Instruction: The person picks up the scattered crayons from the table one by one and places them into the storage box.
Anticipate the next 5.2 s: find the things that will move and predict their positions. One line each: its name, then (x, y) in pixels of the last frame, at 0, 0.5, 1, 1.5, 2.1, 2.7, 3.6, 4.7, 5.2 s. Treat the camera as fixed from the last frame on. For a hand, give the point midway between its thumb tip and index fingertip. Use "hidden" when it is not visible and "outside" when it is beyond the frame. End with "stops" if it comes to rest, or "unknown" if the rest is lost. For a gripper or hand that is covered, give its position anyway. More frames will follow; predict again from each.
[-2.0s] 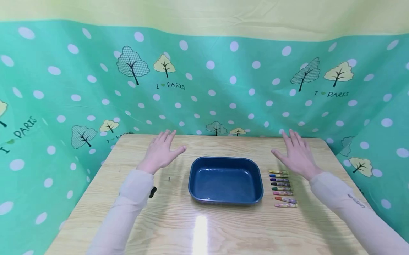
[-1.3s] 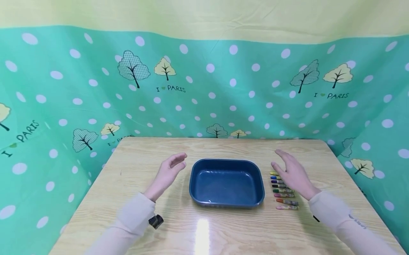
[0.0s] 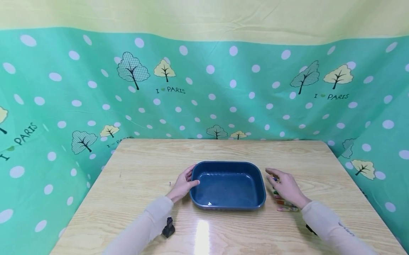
yellow crayon: (279, 175) (279, 175) (279, 175) (279, 175) (279, 174) (278, 174) (257, 163) (236, 171) (231, 175)
right hand: (266, 174) (273, 168) (279, 170) (278, 173) (276, 175) (276, 174) (255, 163) (233, 172) (228, 176)

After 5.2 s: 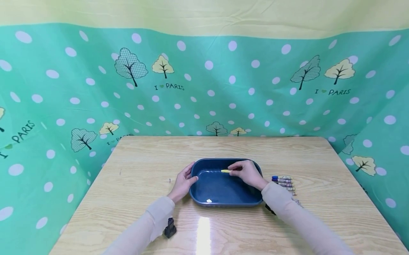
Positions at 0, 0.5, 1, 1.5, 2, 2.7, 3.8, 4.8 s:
right hand: (228, 173) (228, 174) (228, 175) (227, 173) (228, 169) (251, 161) (280, 171) (279, 175)

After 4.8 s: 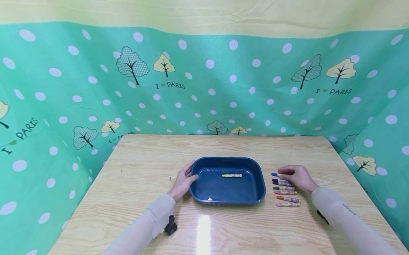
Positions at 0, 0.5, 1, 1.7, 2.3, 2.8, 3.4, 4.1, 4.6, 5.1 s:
blue crayon: (281, 175) (280, 174) (279, 171) (269, 160) (254, 160) (243, 165) (236, 167) (233, 168) (232, 170) (231, 173)
right hand: (279, 174) (278, 175) (276, 172) (267, 160) (250, 159) (240, 165) (233, 167) (228, 169) stops

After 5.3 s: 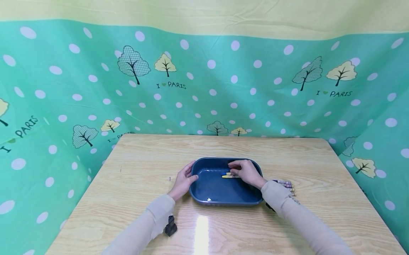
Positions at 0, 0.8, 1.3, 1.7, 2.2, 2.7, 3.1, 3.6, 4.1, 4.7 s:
right hand: (227, 169) (228, 166) (240, 160) (255, 159) (270, 167) (278, 174) (280, 178) (279, 180) (278, 180) (277, 176)

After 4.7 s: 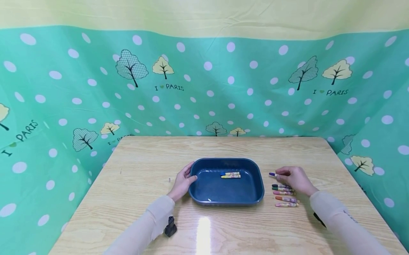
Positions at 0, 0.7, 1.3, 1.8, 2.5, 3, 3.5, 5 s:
purple crayon: (278, 176) (268, 163) (248, 164) (235, 171) (230, 176) (229, 179) stops
right hand: (276, 176) (266, 163) (244, 163) (231, 171) (225, 177) (226, 177) (226, 175) (252, 166)

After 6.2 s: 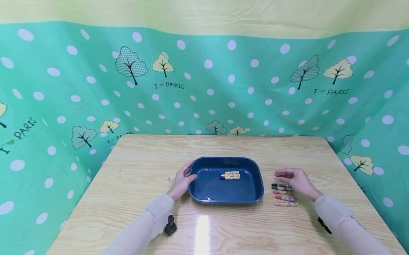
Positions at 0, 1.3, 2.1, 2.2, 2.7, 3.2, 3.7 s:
black crayon: (281, 185) (281, 184) (276, 167) (272, 165) (250, 164) (236, 167) (232, 171)
right hand: (276, 177) (276, 185) (272, 167) (269, 166) (245, 164) (232, 167) (227, 172)

